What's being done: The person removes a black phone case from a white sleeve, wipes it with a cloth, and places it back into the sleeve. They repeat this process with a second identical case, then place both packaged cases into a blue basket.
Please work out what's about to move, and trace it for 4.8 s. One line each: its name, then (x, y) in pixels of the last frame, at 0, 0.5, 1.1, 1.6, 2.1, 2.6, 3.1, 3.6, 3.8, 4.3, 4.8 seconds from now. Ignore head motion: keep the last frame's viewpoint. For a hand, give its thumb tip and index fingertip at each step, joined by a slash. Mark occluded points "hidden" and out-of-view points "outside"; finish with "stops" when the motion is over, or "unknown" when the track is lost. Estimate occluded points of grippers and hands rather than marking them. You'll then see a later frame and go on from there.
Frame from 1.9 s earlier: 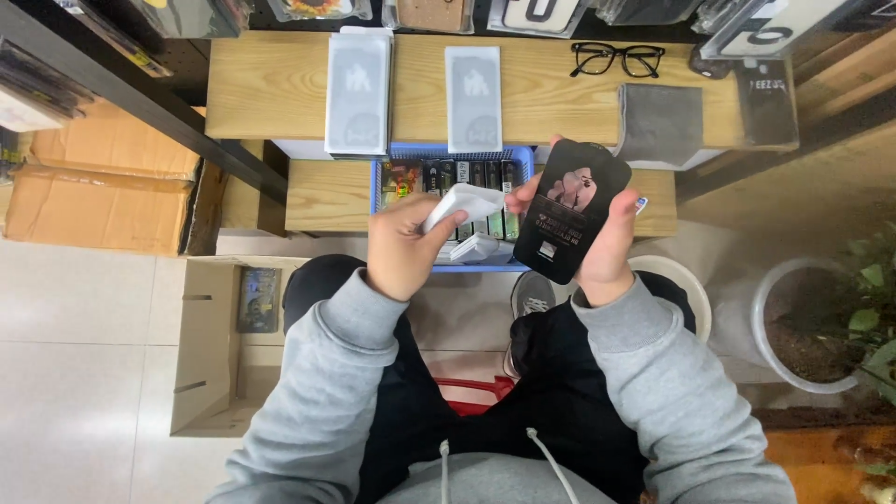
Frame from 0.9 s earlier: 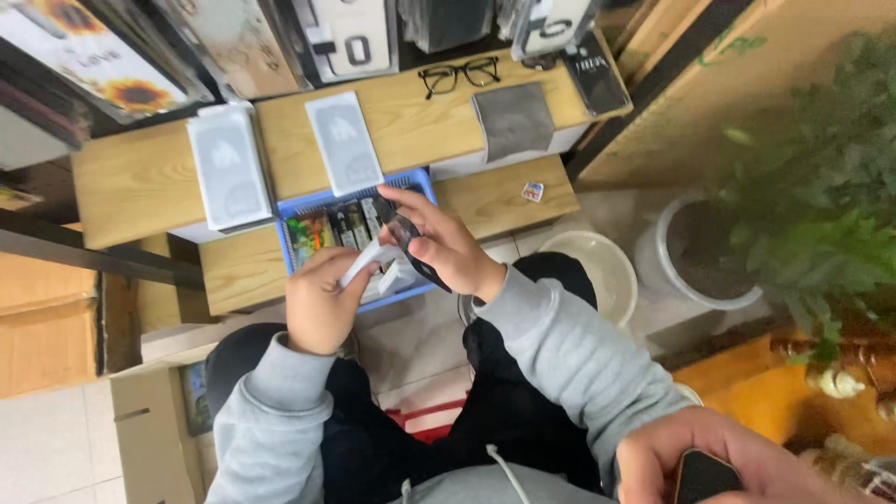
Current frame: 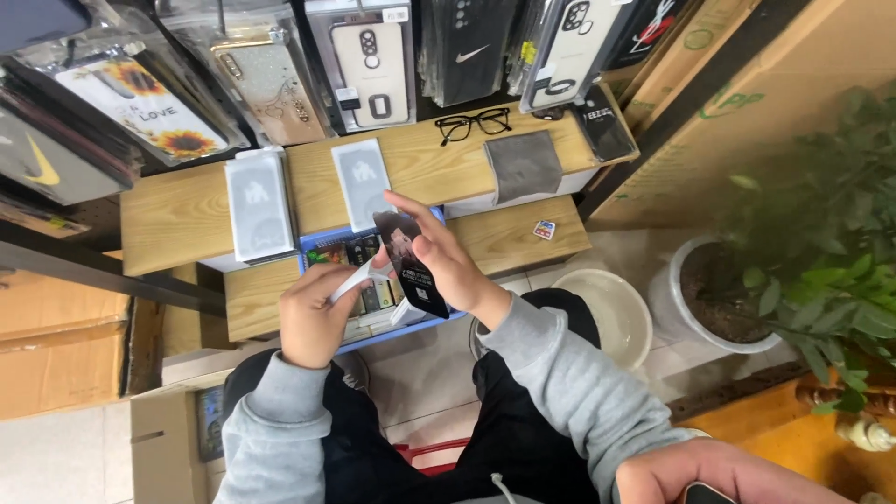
black printed screen protector: (412, 262) (421, 257) (419, 260) (414, 266) (421, 263) (418, 264) (442, 232) (437, 230) (434, 229) (429, 234) (404, 248)
white translucent sleeve: (357, 279) (363, 271) (367, 282) (370, 282) (371, 282) (374, 285) (383, 316) (374, 315) (377, 293) (376, 289) (383, 290)
left hand: (366, 280)/(365, 276) (367, 277)/(363, 271) (373, 281)/(374, 280) (375, 283)/(374, 279) (374, 285)/(375, 280) (375, 286)/(379, 281) (378, 288)/(378, 257) (376, 272)/(374, 270) (378, 276)/(379, 269) (377, 280)/(381, 270) (386, 279)/(389, 273)
right hand: (426, 245)/(391, 202) (426, 222)/(399, 185) (432, 233)/(405, 189) (422, 240)/(395, 197) (438, 233)/(404, 190) (433, 235)/(404, 193) (466, 190)/(429, 166) (458, 193)/(454, 168) (457, 192)/(462, 179) (448, 195)/(469, 182) (393, 228)/(438, 190)

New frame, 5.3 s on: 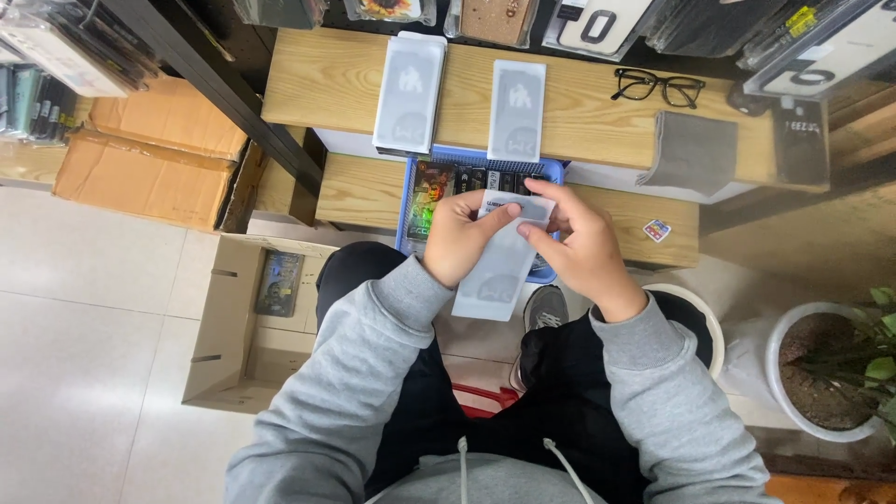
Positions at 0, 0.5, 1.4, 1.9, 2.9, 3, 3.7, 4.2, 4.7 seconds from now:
white translucent sleeve: (501, 256) (513, 243) (502, 252) (500, 256) (497, 250) (498, 244) (498, 242) (478, 198) (488, 179)
left hand: (524, 207)/(523, 206) (532, 230)/(528, 219) (529, 221)/(521, 209) (529, 221)/(520, 211) (511, 219)/(511, 212) (510, 213)/(509, 204) (515, 204)/(507, 197) (428, 107)/(459, 118) (463, 146)/(527, 155)
right hand: (523, 232)/(525, 185) (538, 212)/(548, 183) (517, 222)/(518, 205) (514, 224)/(513, 203) outside (645, 453)/(664, 357) (528, 212)/(520, 206) (482, 263)/(484, 289) (493, 232)/(491, 256)

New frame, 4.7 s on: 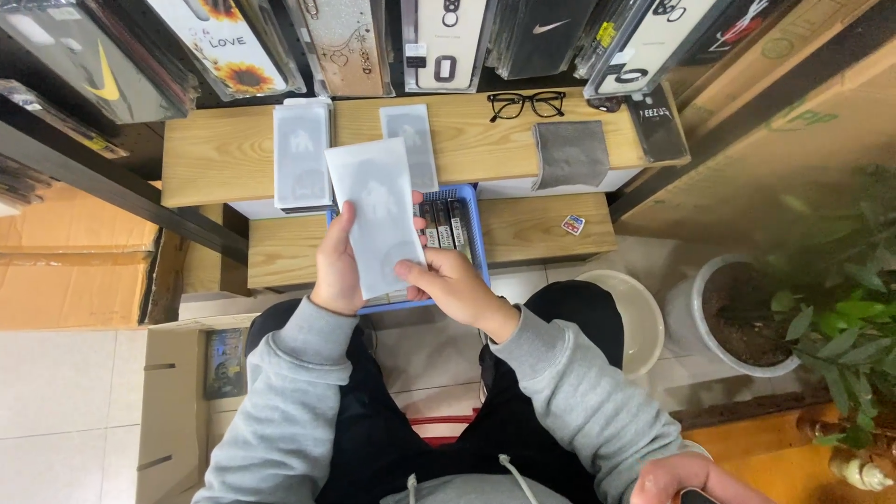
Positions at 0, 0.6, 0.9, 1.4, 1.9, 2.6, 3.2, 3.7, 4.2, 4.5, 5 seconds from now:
white translucent sleeve: (378, 217) (364, 222) (402, 256) (398, 237) (390, 215) (373, 214) (427, 267) (359, 199) (376, 223) (243, 195) (308, 182)
left hand: (342, 194)/(408, 188) (331, 194)/(393, 185) (378, 223)/(410, 211) (398, 225)/(395, 200) (365, 184)/(416, 192) (357, 182)/(402, 186) (432, 250)/(444, 215) (371, 222)/(364, 195) (367, 235)/(354, 216) (261, 212)/(232, 211) (304, 188)/(276, 185)
right hand: (396, 264)/(403, 286) (377, 309)/(371, 257) (385, 255)/(376, 203) (411, 193)/(417, 167) (378, 254)/(362, 221) (367, 285)/(346, 244) (423, 196)/(432, 202) unknown

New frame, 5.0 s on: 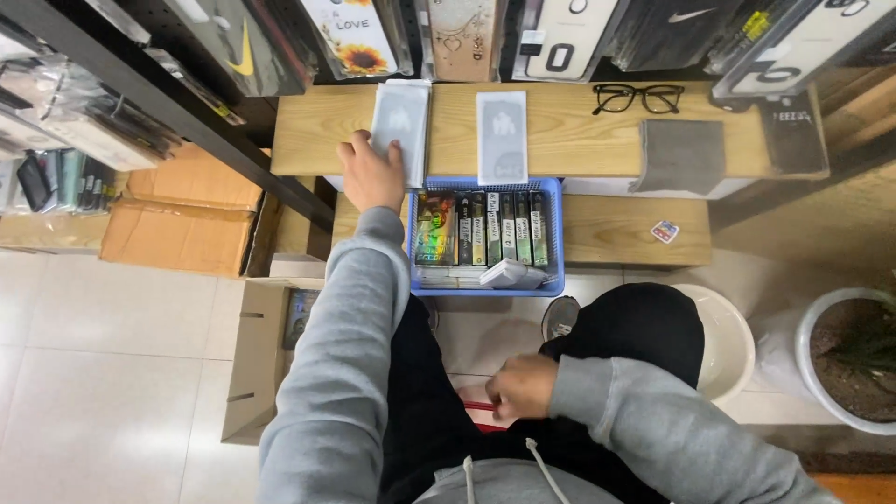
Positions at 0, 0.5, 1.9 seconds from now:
white translucent sleeve: (399, 134) (398, 102) (398, 128)
left hand: (394, 141)/(369, 136) (399, 129)/(365, 109) (492, 225)/(492, 202)
right hand: (496, 415)/(501, 404) (484, 457)/(475, 450) (507, 470)/(491, 443)

